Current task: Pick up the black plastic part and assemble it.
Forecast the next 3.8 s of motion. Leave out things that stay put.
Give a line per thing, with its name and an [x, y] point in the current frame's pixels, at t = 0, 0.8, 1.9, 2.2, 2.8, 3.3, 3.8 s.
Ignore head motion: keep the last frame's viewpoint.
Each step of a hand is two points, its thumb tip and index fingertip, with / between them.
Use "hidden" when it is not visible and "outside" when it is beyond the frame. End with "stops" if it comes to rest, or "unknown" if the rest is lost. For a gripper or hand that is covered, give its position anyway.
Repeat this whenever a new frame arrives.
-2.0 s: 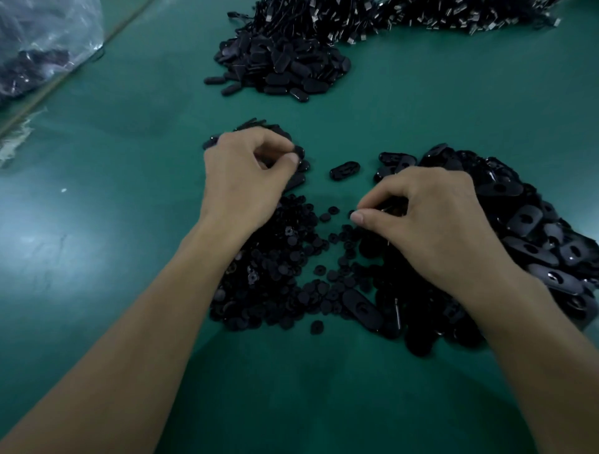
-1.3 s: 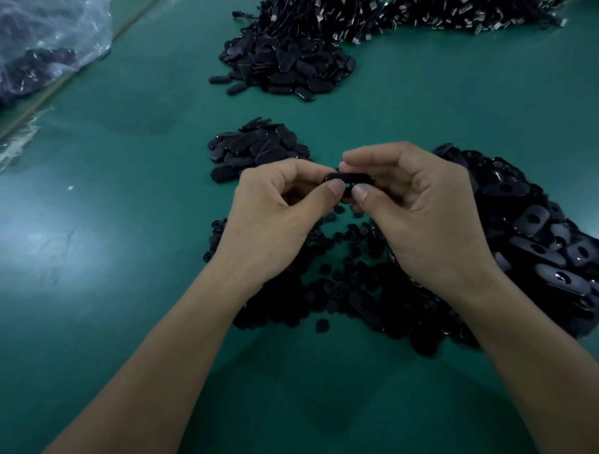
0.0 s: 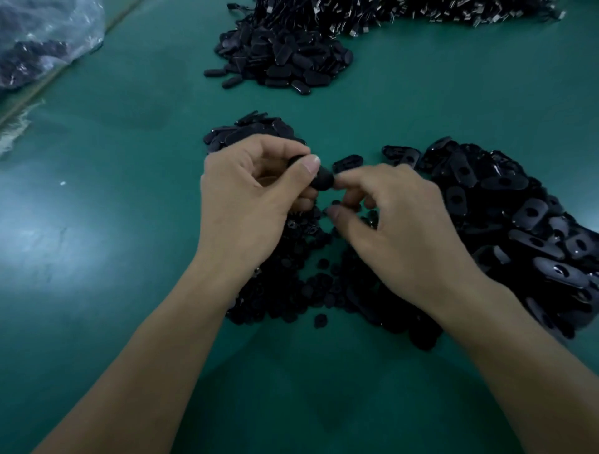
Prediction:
black oval plastic shell: [315, 174] [313, 167] [321, 180] [327, 185] [333, 185] [334, 191] [324, 181]
left hand: [313, 160]/[311, 158] [299, 162]/[302, 156] [311, 179]/[318, 167] [323, 185]/[328, 172] [331, 190]/[338, 177] [335, 200]/[345, 184] [324, 184]/[328, 165]
right hand: [329, 205]/[330, 181] [312, 236]/[308, 222] [335, 200]/[328, 195] [348, 184]/[340, 179] [345, 192]/[345, 175] [343, 193]/[362, 190] [360, 178]/[335, 164]

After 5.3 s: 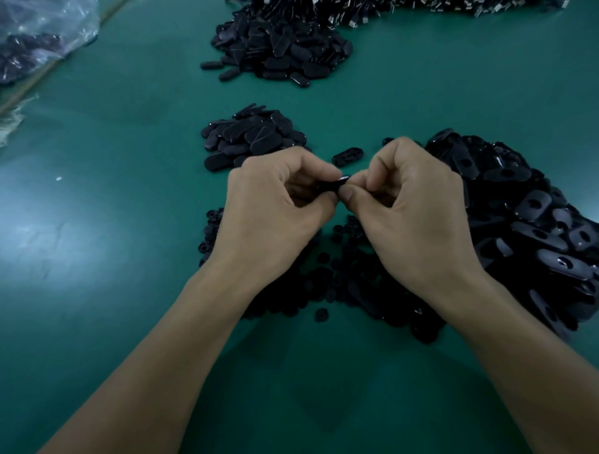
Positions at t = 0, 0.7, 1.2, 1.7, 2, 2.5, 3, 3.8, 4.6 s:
black oval plastic shell: [332, 183] [331, 177] [332, 177] [332, 178] [320, 170] [264, 126] [259, 125] hidden hidden
black oval plastic shell: hidden hidden hidden hidden hidden hidden [384, 207] [360, 179] [323, 159]
left hand: [336, 194]/[346, 177] [338, 186]/[335, 165] [339, 187]/[334, 164] [341, 187]/[337, 163] [319, 171]/[317, 148] [262, 125]/[257, 106] [265, 125]/[251, 111] [336, 164]/[340, 179] [314, 160]/[309, 150]
right hand: [341, 185]/[370, 188] [344, 179]/[334, 156] [338, 184]/[344, 178] [341, 184]/[342, 176] [349, 180]/[340, 157] [357, 199]/[373, 194] [367, 212]/[366, 186] [345, 185]/[367, 177] [341, 184]/[344, 166]

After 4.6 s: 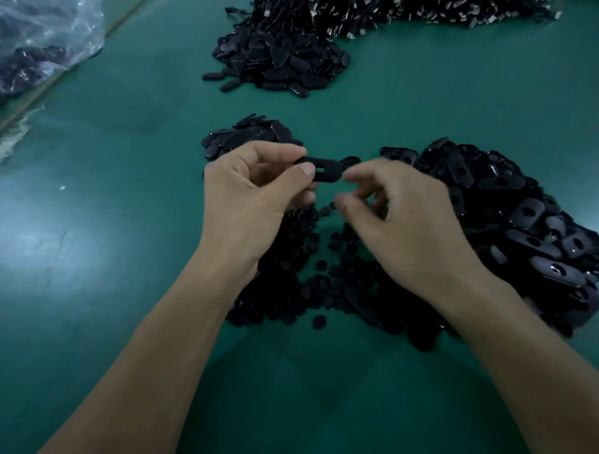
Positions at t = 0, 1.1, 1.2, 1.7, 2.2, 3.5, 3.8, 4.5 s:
black oval plastic shell: [319, 169] [313, 173] [311, 172] [312, 174] [315, 176] [322, 184] [327, 188] [330, 188]
left hand: [310, 170]/[305, 161] [305, 171]/[302, 160] [304, 171]/[300, 160] [306, 176]/[302, 166] [311, 178]/[307, 168] [320, 184]/[318, 172] [332, 195]/[330, 183] [335, 194]/[331, 185]
right hand: [336, 193]/[340, 176] [321, 232]/[321, 230] [319, 232]/[321, 228] [336, 213]/[322, 205] [315, 236]/[312, 234] [345, 184]/[337, 175] [345, 185]/[334, 171] [347, 186]/[339, 184]

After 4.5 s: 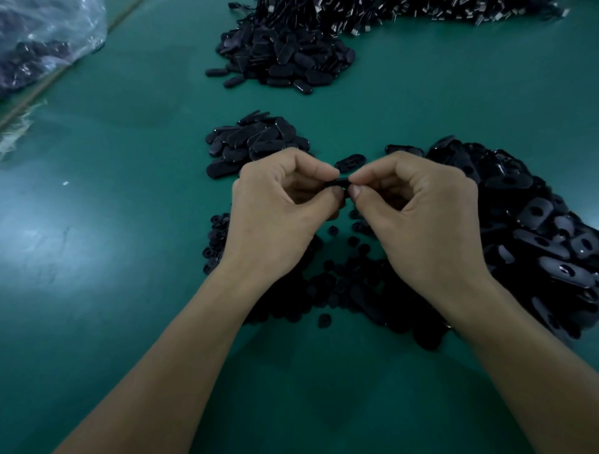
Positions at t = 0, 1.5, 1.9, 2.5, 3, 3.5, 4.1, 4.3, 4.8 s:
black oval plastic shell: [337, 184] [339, 180] [340, 185] [341, 187] [265, 129] [265, 137] hidden hidden hidden
black oval plastic shell: hidden hidden hidden hidden [383, 219] [383, 219] [383, 219] [383, 219] [399, 206]
left hand: [342, 191]/[339, 181] [341, 191]/[332, 160] [345, 196]/[337, 175] [345, 198]/[340, 177] [259, 130]/[266, 117] [270, 134]/[266, 122] [317, 157]/[320, 160] [313, 172]/[312, 185] [312, 170]/[309, 188]
right hand: [354, 182]/[347, 180] [349, 184]/[348, 173] [348, 193]/[354, 186] [351, 189]/[356, 187] [400, 191]/[413, 165] [413, 191]/[431, 193] [414, 191]/[425, 203] [418, 193]/[419, 185] [400, 191]/[396, 189]

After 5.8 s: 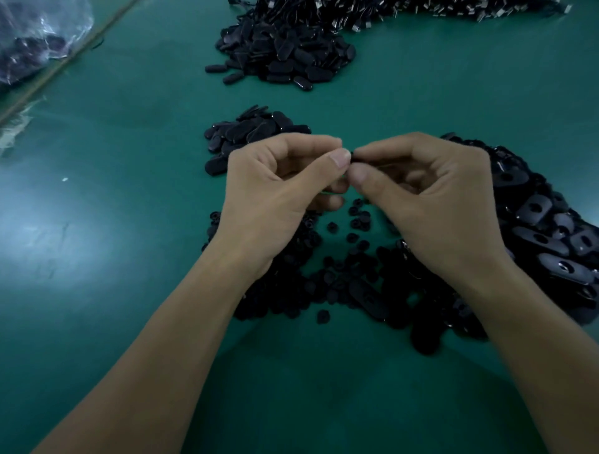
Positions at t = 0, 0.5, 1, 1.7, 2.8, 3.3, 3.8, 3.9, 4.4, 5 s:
black oval plastic shell: [351, 158] [350, 164] [355, 168] [313, 162] [312, 160] [318, 166] [324, 167] [325, 164] [335, 163] [340, 178]
small black round button: hidden hidden hidden hidden hidden hidden [355, 192] [355, 183] [344, 186] hidden
left hand: [341, 160]/[342, 154] [335, 163]/[332, 156] [344, 171]/[340, 170] [313, 149]/[311, 142] [300, 153]/[301, 145] [311, 161]/[312, 154] [320, 169]/[314, 160] [320, 168]/[314, 159] [329, 167]/[320, 158] [340, 188]/[343, 175]
right hand: [354, 161]/[355, 152] [358, 167]/[361, 156] [365, 158]/[362, 148] [312, 230]/[318, 199] [358, 206]/[331, 198] [350, 203]/[336, 205] [360, 184]/[349, 195] [365, 175]/[349, 178] [353, 187]/[346, 179] [354, 179]/[348, 172]

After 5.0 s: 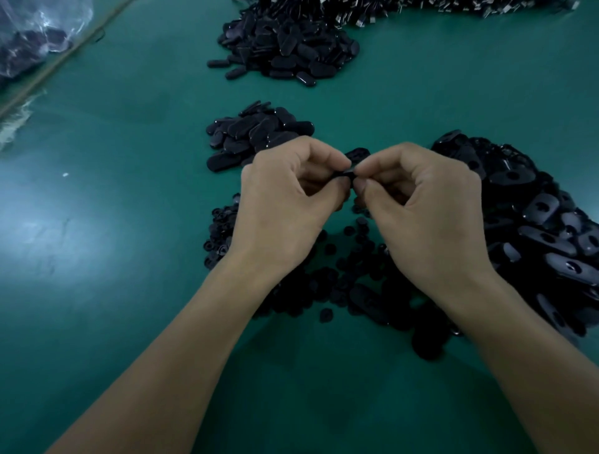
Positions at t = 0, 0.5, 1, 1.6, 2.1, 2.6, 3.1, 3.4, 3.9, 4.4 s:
black oval plastic shell: [344, 174] [345, 183] [334, 183] [344, 175] [344, 180] [342, 180] [292, 142] [272, 131] [277, 133] hidden
left hand: [344, 184]/[348, 171] [343, 194]/[355, 175] [336, 189]/[351, 176] [347, 187]/[340, 158] [349, 192]/[344, 171] [344, 192]/[342, 169] [294, 137]/[283, 127] [270, 130]/[277, 120] [286, 131]/[283, 121] [329, 150]/[333, 157]
right hand: [359, 175]/[352, 168] [359, 186]/[361, 183] [361, 188]/[356, 191] [355, 179]/[350, 167] [349, 187]/[352, 181] [351, 183]/[351, 179] [416, 183]/[423, 149] [410, 187]/[420, 167] [409, 183]/[404, 157] [413, 182]/[408, 167]

